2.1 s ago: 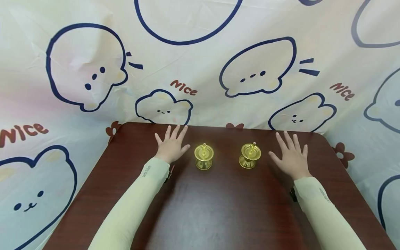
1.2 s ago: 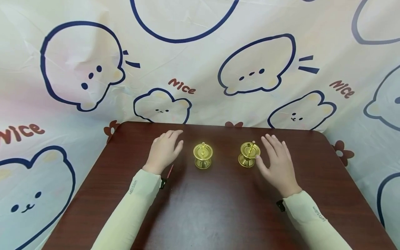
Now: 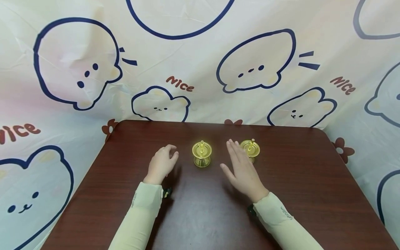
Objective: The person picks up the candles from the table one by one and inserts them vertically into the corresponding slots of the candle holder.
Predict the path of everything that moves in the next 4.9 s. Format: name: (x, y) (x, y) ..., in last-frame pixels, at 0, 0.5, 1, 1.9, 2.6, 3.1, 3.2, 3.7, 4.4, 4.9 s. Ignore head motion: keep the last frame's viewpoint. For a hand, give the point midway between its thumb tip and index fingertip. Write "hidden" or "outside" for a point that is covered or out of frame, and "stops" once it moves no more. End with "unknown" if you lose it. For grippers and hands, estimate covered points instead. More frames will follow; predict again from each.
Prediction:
left hand: (173, 150) (168, 158) (168, 163) (168, 168) (167, 168) (167, 169) (167, 169) (170, 167) (175, 161) (177, 160)
right hand: (220, 153) (212, 154) (207, 155) unknown

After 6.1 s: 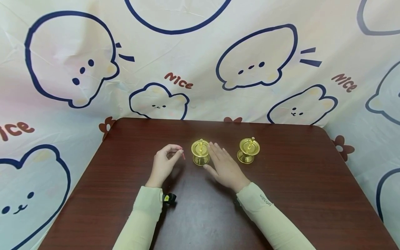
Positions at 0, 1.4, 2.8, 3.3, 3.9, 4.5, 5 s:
thin red candle: (183, 155) (188, 148) (195, 137) (199, 136) stops
left hand: (179, 150) (183, 141) (190, 131) (194, 130) (196, 130) stops

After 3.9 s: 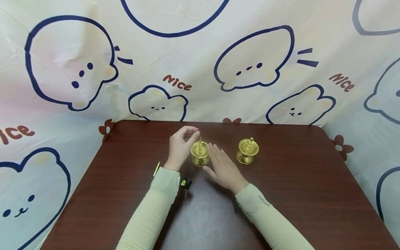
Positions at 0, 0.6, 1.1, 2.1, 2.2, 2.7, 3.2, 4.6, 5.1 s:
left hand: (195, 131) (195, 132) (195, 133) (197, 133) (197, 133) (197, 134) (196, 134) (175, 143) (166, 147)

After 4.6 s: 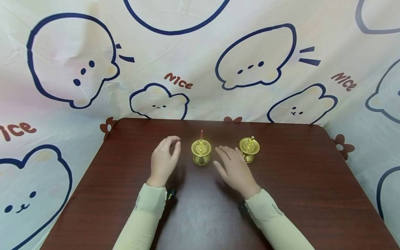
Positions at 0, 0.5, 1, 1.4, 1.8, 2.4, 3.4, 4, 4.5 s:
left hand: (176, 141) (167, 145) (158, 151) (154, 158) (154, 163) (155, 166) (155, 166) (153, 167) (156, 161)
right hand: (211, 155) (224, 157) (238, 156) (247, 155) (251, 154) (250, 154) unknown

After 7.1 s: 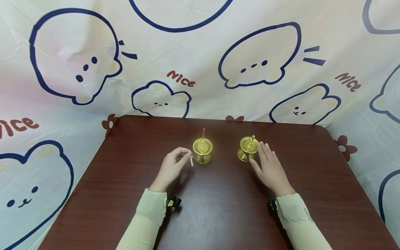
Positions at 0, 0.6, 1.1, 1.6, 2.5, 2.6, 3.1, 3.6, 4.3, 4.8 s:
thin yellow candle: (191, 160) (201, 161) (210, 161) (216, 154) (222, 150) (223, 149) (228, 143) (233, 139) (242, 135) (249, 131)
left hand: (187, 154) (197, 156) (206, 156) (212, 149) (218, 145) (219, 144) (225, 139) (229, 135) (239, 132) (246, 128)

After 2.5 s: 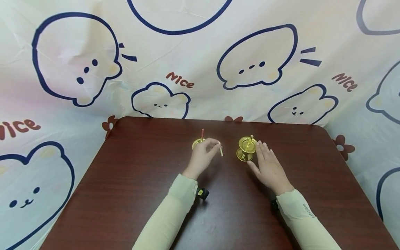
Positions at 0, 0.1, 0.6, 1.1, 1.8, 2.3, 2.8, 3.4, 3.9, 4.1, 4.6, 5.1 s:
thin yellow candle: (221, 150) (222, 149) (227, 143) (232, 139) (241, 135) (247, 131) (250, 131) (252, 131) stops
left hand: (217, 145) (218, 144) (223, 139) (228, 136) (237, 132) (244, 128) (246, 128) (249, 129) stops

